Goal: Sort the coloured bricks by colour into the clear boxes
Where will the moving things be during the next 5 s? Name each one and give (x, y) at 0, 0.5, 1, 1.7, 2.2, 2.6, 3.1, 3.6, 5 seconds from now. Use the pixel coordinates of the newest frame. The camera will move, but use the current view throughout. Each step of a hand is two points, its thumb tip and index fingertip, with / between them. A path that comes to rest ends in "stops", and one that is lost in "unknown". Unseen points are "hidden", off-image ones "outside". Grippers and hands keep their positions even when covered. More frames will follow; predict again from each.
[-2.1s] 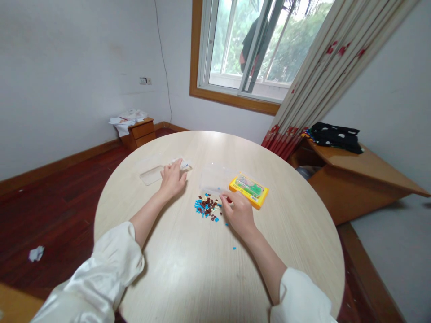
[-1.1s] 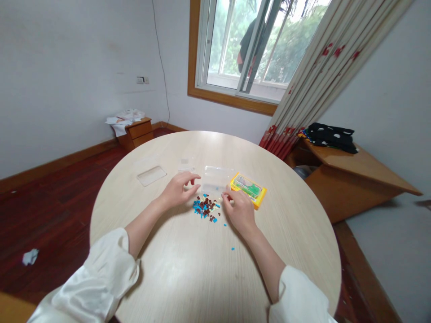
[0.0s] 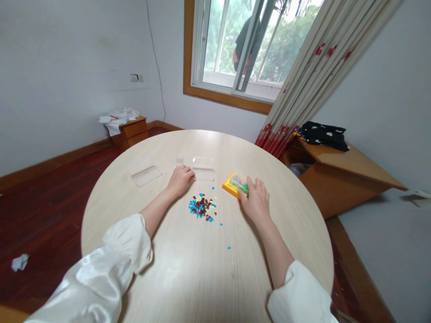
clear hinged box: (240, 184) (240, 184) (212, 194) (208, 192) (208, 205) (205, 196) (197, 181) (206, 182) (225, 175)
yellow hinged box: (234, 188) (234, 188) (234, 188) (234, 188) (234, 188) (234, 188) (234, 188) (234, 188) (262, 194)
left hand: (194, 176)/(194, 178) (197, 177)/(198, 177) (218, 196)/(214, 184) (208, 206)/(211, 182) (202, 222)/(220, 197) (199, 212)/(213, 185) (197, 190)/(196, 172) (204, 192)/(201, 173) (176, 176)/(179, 176)
right hand: (241, 189)/(247, 179) (241, 186)/(247, 178) (216, 198)/(214, 192) (224, 196)/(218, 197) (227, 193)/(221, 193) (227, 191)/(221, 188) (230, 190)/(226, 186) (218, 193)/(217, 194) (233, 184)/(230, 185)

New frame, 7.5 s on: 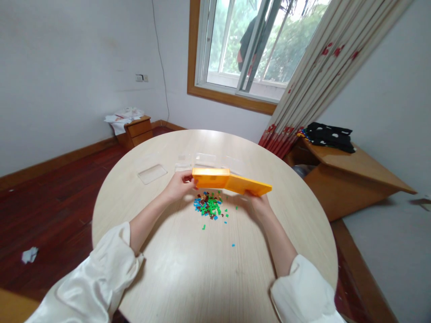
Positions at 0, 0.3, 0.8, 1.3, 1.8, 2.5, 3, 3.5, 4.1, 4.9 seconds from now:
yellow hinged box: (229, 180) (229, 188) (229, 177) (232, 166) (272, 186) (265, 190) stops
left hand: (201, 182)/(201, 181) (199, 185)/(202, 181) (202, 181)/(202, 179) (211, 187)/(209, 184) (188, 170)/(188, 174) (185, 183)/(186, 185) (187, 188)/(192, 189) (208, 210)/(211, 189) (208, 203)/(214, 203) (206, 209)/(210, 194)
right hand: (242, 190)/(243, 186) (243, 189)/(241, 190) (247, 183)/(251, 181) (243, 179)/(236, 184) (289, 184)/(282, 191) (284, 194)/(284, 191) (247, 189)/(239, 186) (227, 200)/(218, 196) (211, 217)/(209, 198) (218, 201)/(213, 195)

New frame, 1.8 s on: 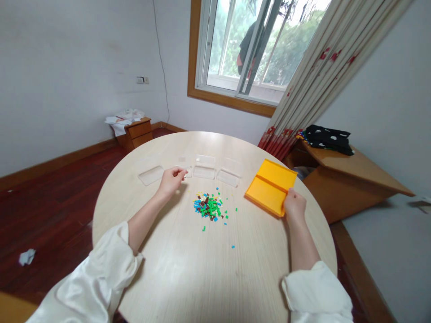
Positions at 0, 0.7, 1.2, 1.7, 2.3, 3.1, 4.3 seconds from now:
left hand: (189, 172)/(188, 176) (185, 185)/(186, 186) (187, 190)/(191, 191) (207, 212)/(210, 191) (208, 204)/(213, 205) (206, 211)/(209, 196) (211, 225)/(209, 227)
right hand: (288, 185)/(281, 193) (283, 195)/(283, 192) (246, 191)/(239, 188) (227, 202)/(217, 197) (211, 218)/(209, 200) (218, 202)/(213, 197) (221, 221)/(218, 227)

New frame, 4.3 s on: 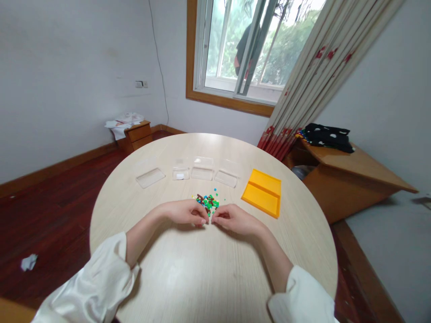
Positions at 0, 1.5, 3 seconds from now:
right hand: (217, 222)/(215, 229) (223, 234)/(239, 213) (201, 216)/(211, 192)

